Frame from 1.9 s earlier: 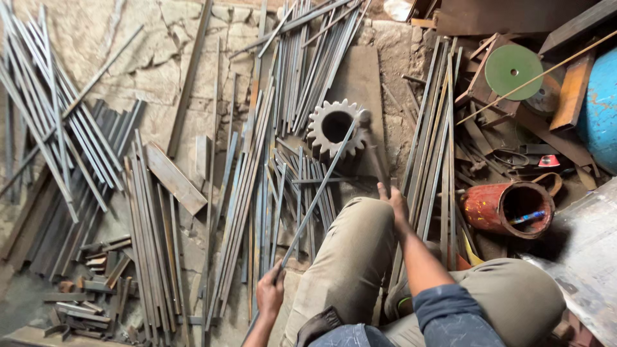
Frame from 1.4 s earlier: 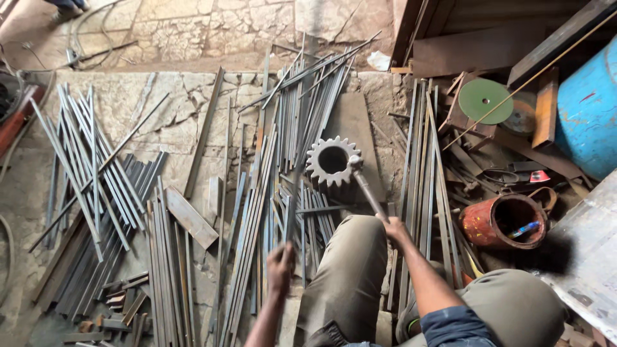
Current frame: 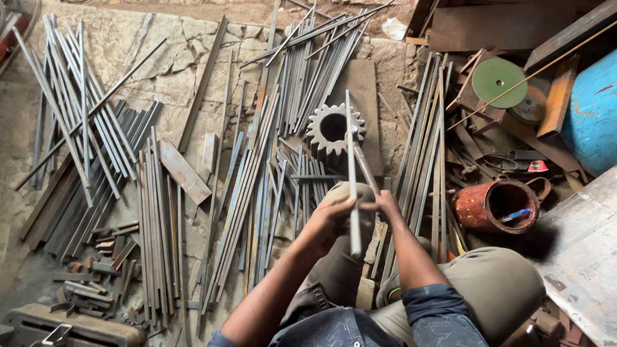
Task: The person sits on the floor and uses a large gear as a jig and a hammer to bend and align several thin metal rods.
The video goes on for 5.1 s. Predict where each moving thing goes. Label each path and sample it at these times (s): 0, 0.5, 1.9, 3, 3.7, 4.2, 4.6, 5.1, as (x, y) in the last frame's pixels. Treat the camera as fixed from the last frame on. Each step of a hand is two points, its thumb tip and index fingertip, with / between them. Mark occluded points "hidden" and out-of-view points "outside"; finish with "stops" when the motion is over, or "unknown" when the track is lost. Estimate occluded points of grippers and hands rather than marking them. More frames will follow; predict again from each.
hammer: (365, 168) (364, 161) (407, 133) (373, 164) (375, 157) (379, 153) (400, 140) (379, 150)
thin square metal rod: (352, 173) (378, 145) (343, 153) (352, 136) (385, 104) (372, 113) (347, 136) (344, 143)
left hand: (353, 199)/(363, 196) (390, 172)/(412, 172) (302, 242)/(303, 253) (345, 162)/(363, 170) (397, 135)/(426, 167) (375, 145)/(403, 162) (311, 226)/(308, 227) (299, 242)/(295, 241)
right hand: (368, 186)/(370, 201) (389, 188)/(380, 199) (405, 175)/(399, 184) (383, 188)/(386, 196) (404, 186)/(393, 196) (404, 186)/(396, 203) (405, 177)/(399, 192) (382, 173)/(387, 183)

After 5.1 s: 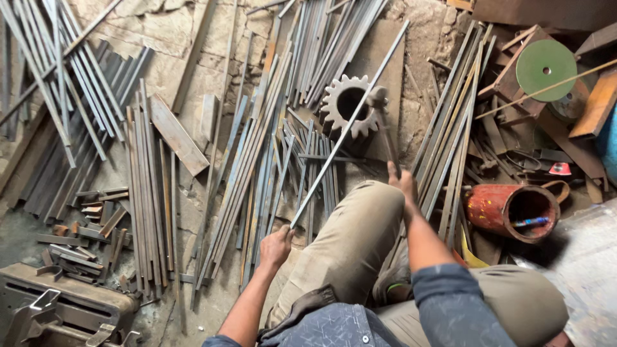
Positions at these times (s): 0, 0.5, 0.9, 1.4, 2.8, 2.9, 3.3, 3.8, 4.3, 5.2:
hammer: (387, 138) (379, 148) (378, 146) (377, 147) (386, 134) (389, 130) (386, 157) (393, 167) (397, 178) (525, 158)
thin square metal rod: (348, 126) (355, 125) (418, 95) (425, 82) (372, 86) (370, 83) (370, 70) (355, 78) hidden hidden
left hand: (292, 230)/(288, 229) (338, 172)/(345, 183) (429, 140)/(441, 159) (434, 144)/(448, 156) (328, 180)/(324, 187) (331, 174)/(327, 181) (335, 165)/(336, 175) (328, 170)/(319, 178) (248, 226)/(238, 232) (276, 111)/(260, 95)
right hand: (388, 164)/(390, 174) (388, 179)/(378, 190) (418, 172)/(404, 178) (415, 178)/(407, 180) (391, 160)/(395, 176) (396, 161)/(396, 177) (396, 186)/(394, 204) (396, 191)/(389, 195) (394, 193)/(390, 197) (472, 143)/(470, 149)

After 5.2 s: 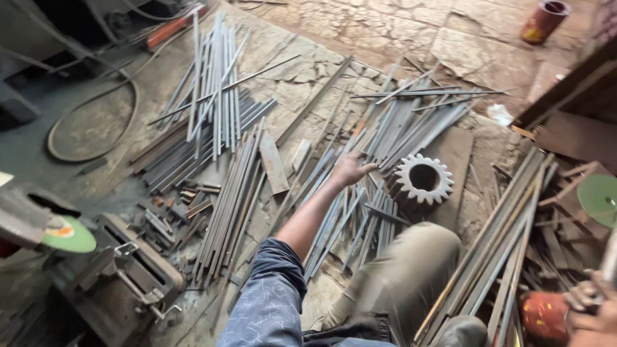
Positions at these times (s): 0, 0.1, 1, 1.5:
hammer: (607, 265) (592, 265) (494, 261) (482, 267)
left hand: (375, 165)/(363, 152) (389, 174)/(379, 161) (325, 231)/(322, 234) (262, 236)/(259, 241)
right hand: (549, 238)/(548, 244) (560, 239)/(557, 244) (508, 286)/(502, 288) (493, 281)/(493, 275)

